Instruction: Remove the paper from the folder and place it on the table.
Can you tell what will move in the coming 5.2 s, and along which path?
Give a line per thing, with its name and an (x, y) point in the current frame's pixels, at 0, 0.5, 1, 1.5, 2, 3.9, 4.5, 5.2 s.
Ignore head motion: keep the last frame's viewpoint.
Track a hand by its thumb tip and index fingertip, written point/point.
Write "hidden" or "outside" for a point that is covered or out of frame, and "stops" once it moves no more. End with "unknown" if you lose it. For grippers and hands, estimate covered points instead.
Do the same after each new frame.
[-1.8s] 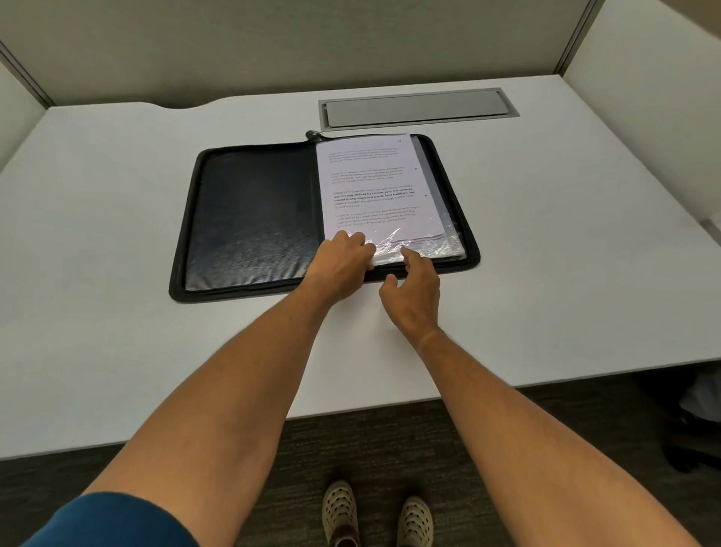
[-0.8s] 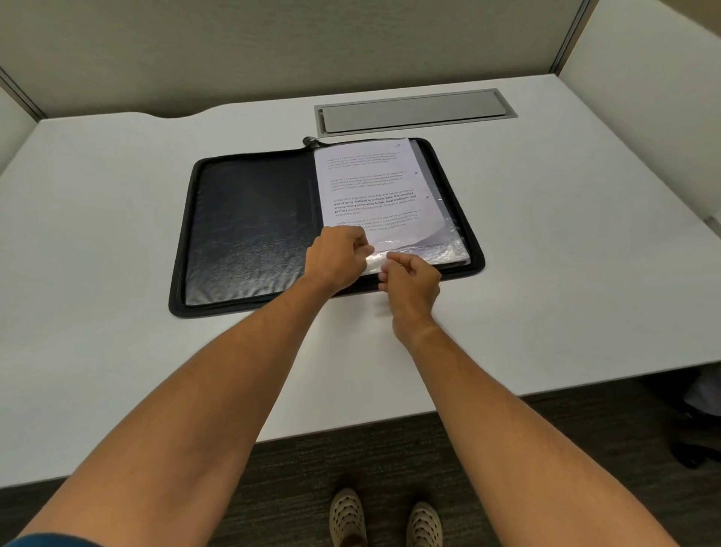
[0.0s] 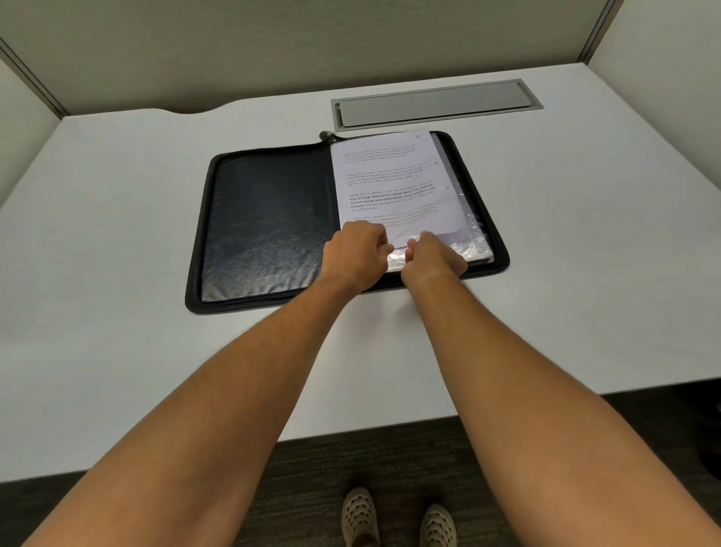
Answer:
printed paper sheet: (395, 186) (415, 247) (437, 279) (617, 55) (538, 185) (549, 103) (543, 107) (543, 107)
clear plastic sleeve: (402, 197) (405, 204) (407, 201) (408, 216) (406, 202) stops
left hand: (389, 244)/(383, 244) (387, 263)/(371, 243) (355, 261)/(355, 271) (352, 264)/(351, 265) (400, 266)/(387, 244) (413, 263)/(403, 254) (411, 261)/(402, 254) (400, 242)/(401, 243)
right hand: (416, 239)/(416, 244) (452, 306)/(437, 310) (455, 285)/(464, 281) outside (578, 204)/(573, 212) (604, 130)/(600, 143) (557, 148)/(570, 151) (466, 233)/(475, 232)

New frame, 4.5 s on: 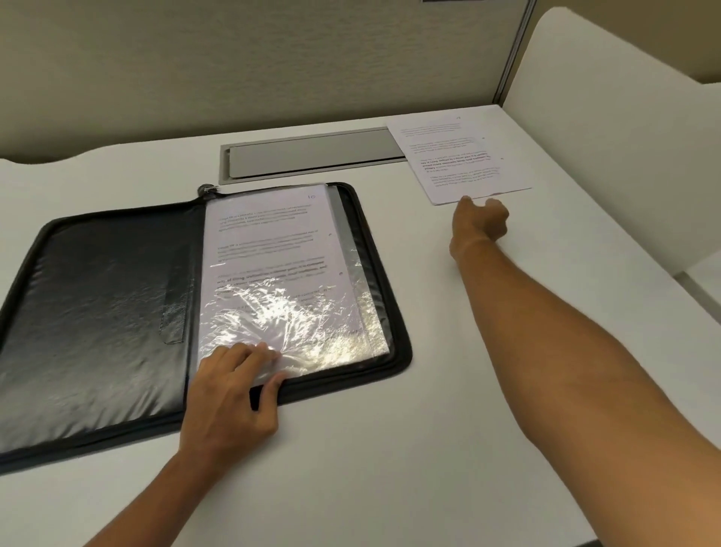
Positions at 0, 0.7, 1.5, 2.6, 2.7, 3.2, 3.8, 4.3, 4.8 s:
printed paper sheet: (276, 271) (276, 271) (276, 271) (276, 271) (276, 271) (254, 269) (237, 284) (255, 274) (253, 271)
clear plastic sleeve: (285, 282) (281, 278) (250, 275) (111, 309) (102, 318) stops
clear plastic sleeve: hidden hidden hidden (266, 290) (263, 291) (237, 292) (241, 296) (251, 294) (248, 292)
left hand: (278, 371)/(273, 356) (256, 351)/(261, 349) (215, 352)/(216, 329) (23, 355)/(10, 323) (108, 341)/(105, 317) (265, 347)/(263, 334) (270, 338)/(267, 337) (279, 337)/(273, 336) (281, 339)/(274, 339)
right hand: (463, 206)/(480, 207) (341, 336)/(359, 327) (282, 298)/(271, 316) (355, 343)/(356, 336) (352, 336)/(355, 333) (305, 286)/(312, 297) (306, 323)/(299, 330) (302, 364)/(305, 351) (299, 330)/(309, 338)

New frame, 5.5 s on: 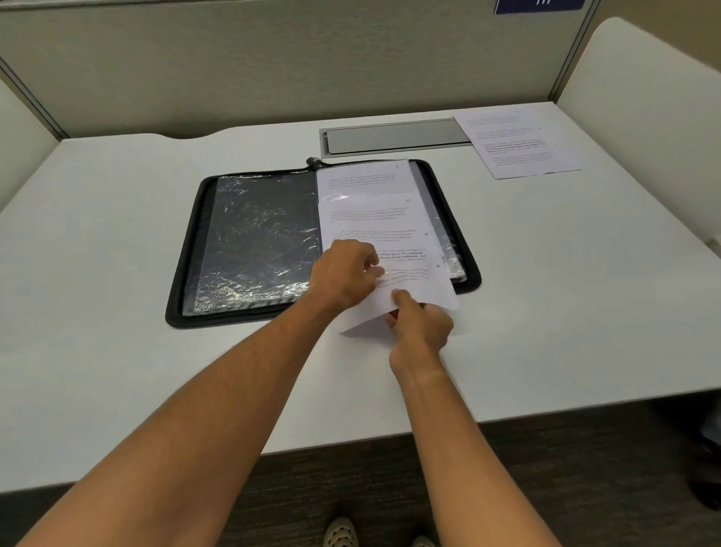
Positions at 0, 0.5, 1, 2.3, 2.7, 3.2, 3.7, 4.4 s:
printed paper sheet: (386, 257) (465, 198) (564, 124) (535, 158) (531, 153) (526, 147) stops
clear plastic sleeve: (382, 223) (371, 209) (387, 221) (393, 221) (395, 216) (397, 215) (342, 200) (256, 237)
left hand: (383, 266)/(375, 264) (319, 242)/(322, 252) (405, 273)/(394, 251) (415, 252)/(410, 250) (419, 248)/(413, 247) (418, 229)/(414, 229) (295, 231)/(303, 226) (273, 264)/(273, 256)

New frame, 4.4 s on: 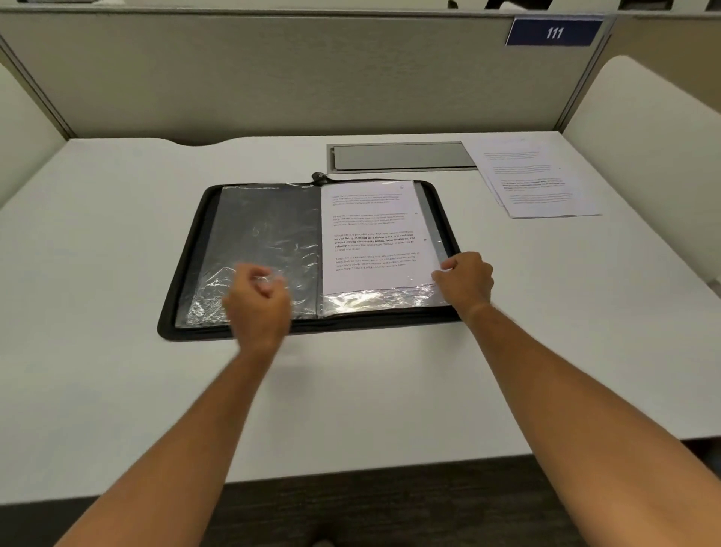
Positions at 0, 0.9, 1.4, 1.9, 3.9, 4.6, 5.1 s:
printed paper sheet: (375, 235) (375, 233) (376, 233) (373, 231) (582, 167) (532, 193) (551, 193)
left hand: (271, 283)/(271, 275) (385, 280)/(381, 281) (384, 275)/(379, 278) (386, 278)/(382, 280) (376, 273)/(372, 274) (419, 294)/(419, 274) (434, 281)/(438, 270)
right hand: (441, 275)/(444, 269) (408, 274)/(403, 276) (399, 287)/(400, 289) (406, 280)/(405, 290) (685, 206)/(686, 184) (546, 232)/(553, 235) (569, 222)/(575, 227)

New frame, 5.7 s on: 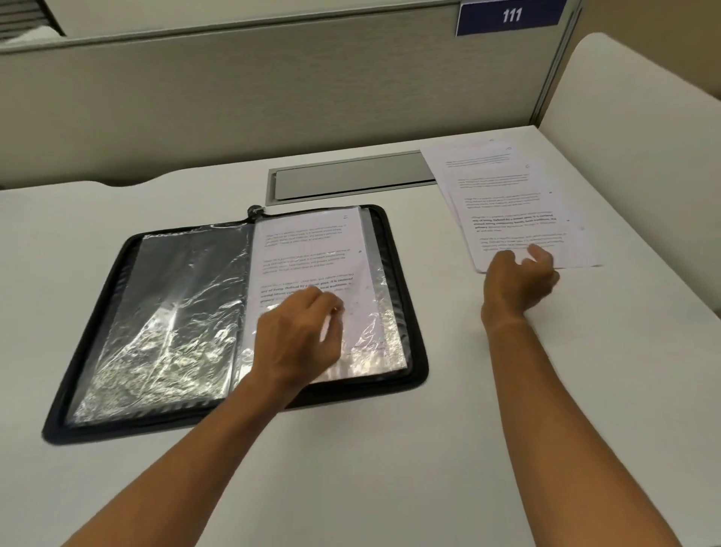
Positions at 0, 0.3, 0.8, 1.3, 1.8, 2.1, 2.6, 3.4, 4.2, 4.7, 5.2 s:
printed paper sheet: (310, 280) (310, 280) (310, 280) (310, 280) (297, 284) (297, 284) (282, 290) (276, 288) (284, 352) (276, 403) outside
clear plastic sleeve: (317, 291) (255, 280) (178, 309) (169, 320) stops
clear plastic sleeve: hidden (309, 304) (288, 309) (282, 313) (278, 310) (284, 305) (290, 302) (288, 297) (296, 302) (301, 308) (299, 321)
left hand: (330, 310)/(328, 312) (184, 324)/(182, 321) (71, 418)/(75, 416) (194, 392)/(198, 368) (299, 351)/(299, 347) (303, 351)/(301, 350) (303, 336)/(303, 339) (302, 339)/(303, 340) (302, 354)/(301, 353) (265, 390)/(270, 370) (201, 415)/(220, 399)
right hand: (505, 258)/(527, 250) (423, 277)/(444, 260) (369, 353)/(380, 342) (367, 343)/(373, 343) (339, 309)/(354, 318) (345, 316)/(368, 320) (314, 370)/(312, 368) (330, 331)/(329, 334) (306, 391)/(319, 389) (304, 447)/(326, 436) outside

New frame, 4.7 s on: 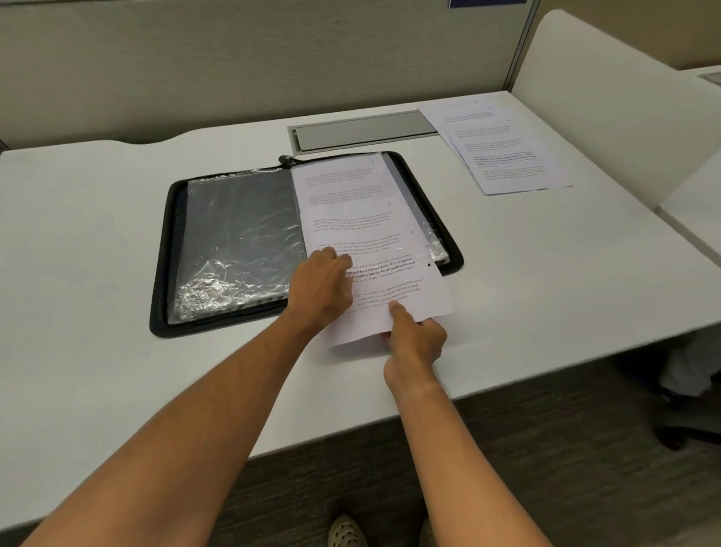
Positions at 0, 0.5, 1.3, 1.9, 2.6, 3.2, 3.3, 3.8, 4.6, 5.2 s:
printed paper sheet: (372, 268) (401, 308) (530, 171) (529, 137) (526, 163) (522, 162) stops
clear plastic sleeve: (360, 219) (363, 224) (359, 216) (361, 221) (361, 221) (361, 221) (361, 221) (366, 216) (237, 206) (235, 238)
left hand: (348, 275)/(346, 264) (311, 286)/(317, 280) (359, 277)/(350, 250) (401, 268)/(392, 240) (415, 268)/(404, 247) (417, 264)/(406, 245) (418, 263)/(408, 245) (409, 240)/(406, 243) (184, 293)/(185, 285) (357, 262)/(349, 244)
right hand: (393, 303)/(403, 299) (417, 327)/(426, 323) (539, 156)/(558, 128) (544, 168)/(550, 169) (587, 168)/(586, 172) (553, 179)/(568, 173) (544, 181)/(564, 174) (508, 185)/(528, 174) (429, 243)/(432, 236) (412, 206)/(413, 210)

